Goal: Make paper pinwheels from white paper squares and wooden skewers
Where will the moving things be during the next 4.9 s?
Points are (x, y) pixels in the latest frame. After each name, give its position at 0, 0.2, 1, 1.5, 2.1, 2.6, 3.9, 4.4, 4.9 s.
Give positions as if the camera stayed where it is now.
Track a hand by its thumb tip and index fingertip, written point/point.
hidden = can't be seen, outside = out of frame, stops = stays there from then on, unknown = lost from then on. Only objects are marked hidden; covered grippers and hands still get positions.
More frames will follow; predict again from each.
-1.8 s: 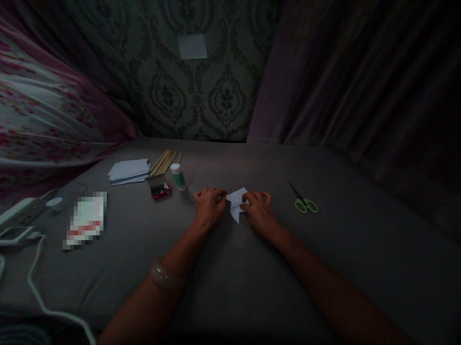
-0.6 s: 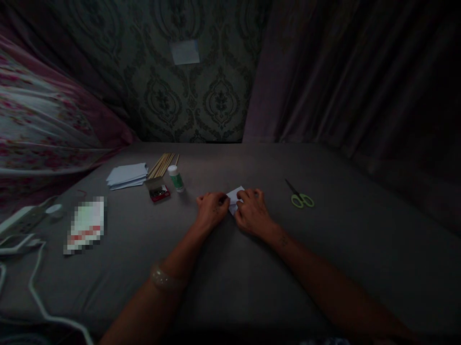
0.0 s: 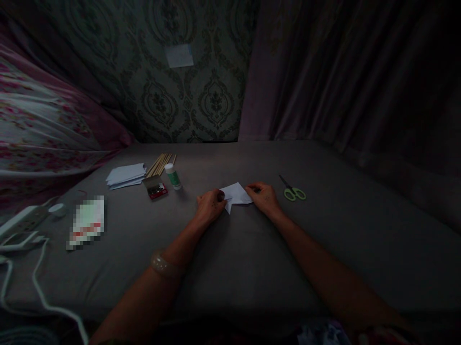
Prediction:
left hand: (225, 201)/(224, 195) (220, 197)/(222, 192) (216, 189)/(220, 186) (223, 196)/(226, 195) (227, 201)/(230, 203) (227, 203)/(231, 206) stops
right hand: (246, 189)/(244, 189) (251, 191)/(246, 187) (235, 206)/(231, 205) (235, 208)/(233, 209) (235, 212)/(234, 213) (235, 208)/(234, 211) (237, 201)/(238, 205) stops

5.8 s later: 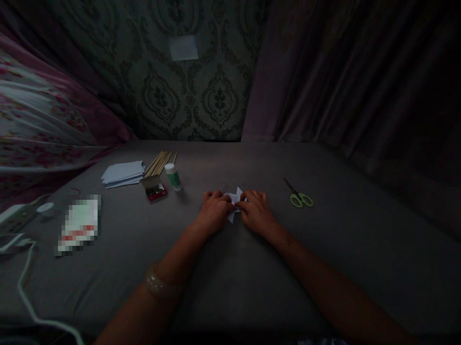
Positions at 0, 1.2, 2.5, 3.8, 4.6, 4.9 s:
left hand: (232, 210)/(237, 213) (228, 202)/(230, 204) (230, 208)/(229, 207) (221, 197)/(226, 192) stops
right hand: (242, 208)/(233, 208) (239, 206)/(233, 211) (239, 210)/(234, 210) (252, 204)/(241, 197) (240, 212)/(238, 212) (239, 213)/(237, 213)

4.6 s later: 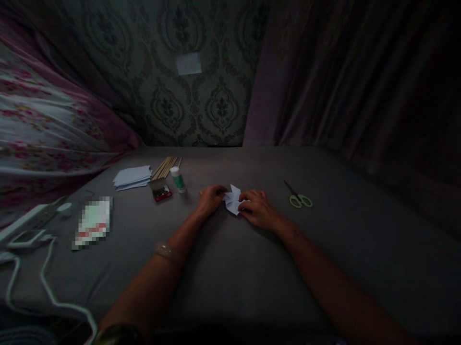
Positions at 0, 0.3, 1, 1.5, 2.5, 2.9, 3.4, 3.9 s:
left hand: (223, 194)/(229, 191) (225, 196)/(229, 194) (232, 208)/(235, 207) (232, 209)/(235, 211) (232, 210)/(235, 212) (233, 209)/(236, 213) (233, 210)/(239, 210) (233, 210)/(240, 210)
right hand: (240, 212)/(238, 212) (239, 213)/(238, 213) (239, 211)/(239, 212) (240, 210)/(240, 213) (240, 204)/(242, 208) stops

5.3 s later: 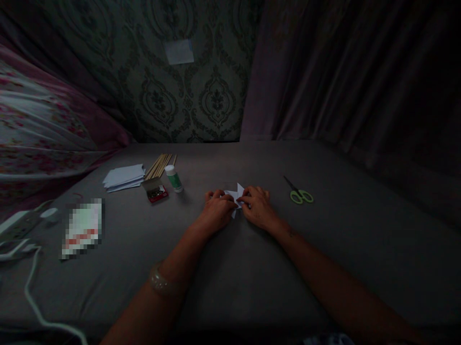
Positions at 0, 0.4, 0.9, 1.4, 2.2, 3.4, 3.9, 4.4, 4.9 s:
left hand: (233, 209)/(239, 209) (230, 208)/(237, 209) (271, 189)/(270, 198) (240, 188)/(243, 184) (234, 209)/(238, 210) (220, 196)/(223, 196) (220, 195)/(223, 196) (208, 180)/(212, 181) (144, 169)/(152, 169)
right hand: (245, 204)/(236, 202) (242, 204)/(235, 205) (240, 196)/(233, 186) (237, 199)/(231, 200) (247, 200)/(235, 201) (238, 205)/(234, 205) (235, 202)/(235, 207) (245, 192)/(238, 194) (255, 184)/(250, 190)

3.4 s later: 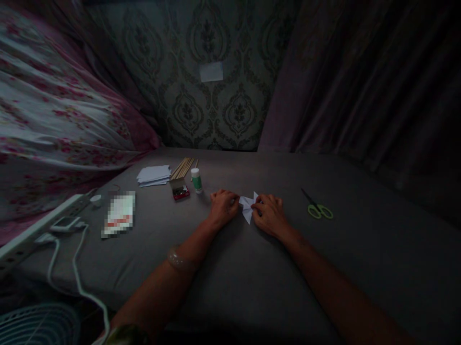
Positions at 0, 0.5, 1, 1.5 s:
left hand: (237, 200)/(240, 201) (238, 199)/(240, 200) (230, 184)/(232, 184) (176, 168)/(182, 169)
right hand: (254, 210)/(250, 210) (252, 207)/(251, 212) (262, 199)/(254, 200) (272, 192)/(267, 198)

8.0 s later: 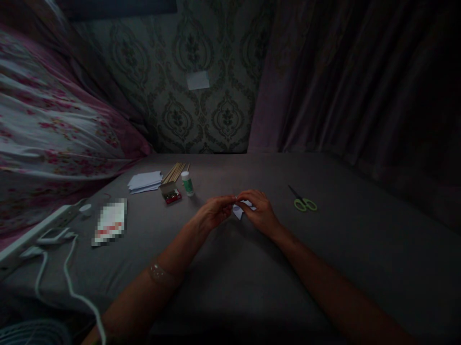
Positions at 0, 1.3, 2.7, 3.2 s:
white paper pinwheel: (241, 208) (245, 205) (241, 189) (241, 190)
left hand: (236, 200)/(234, 198) (239, 204)/(237, 199) (240, 186)/(236, 185) (240, 184)/(239, 186)
right hand: (237, 203)/(236, 203) (253, 192)/(254, 191) (245, 193)/(246, 194) (245, 192)/(246, 193)

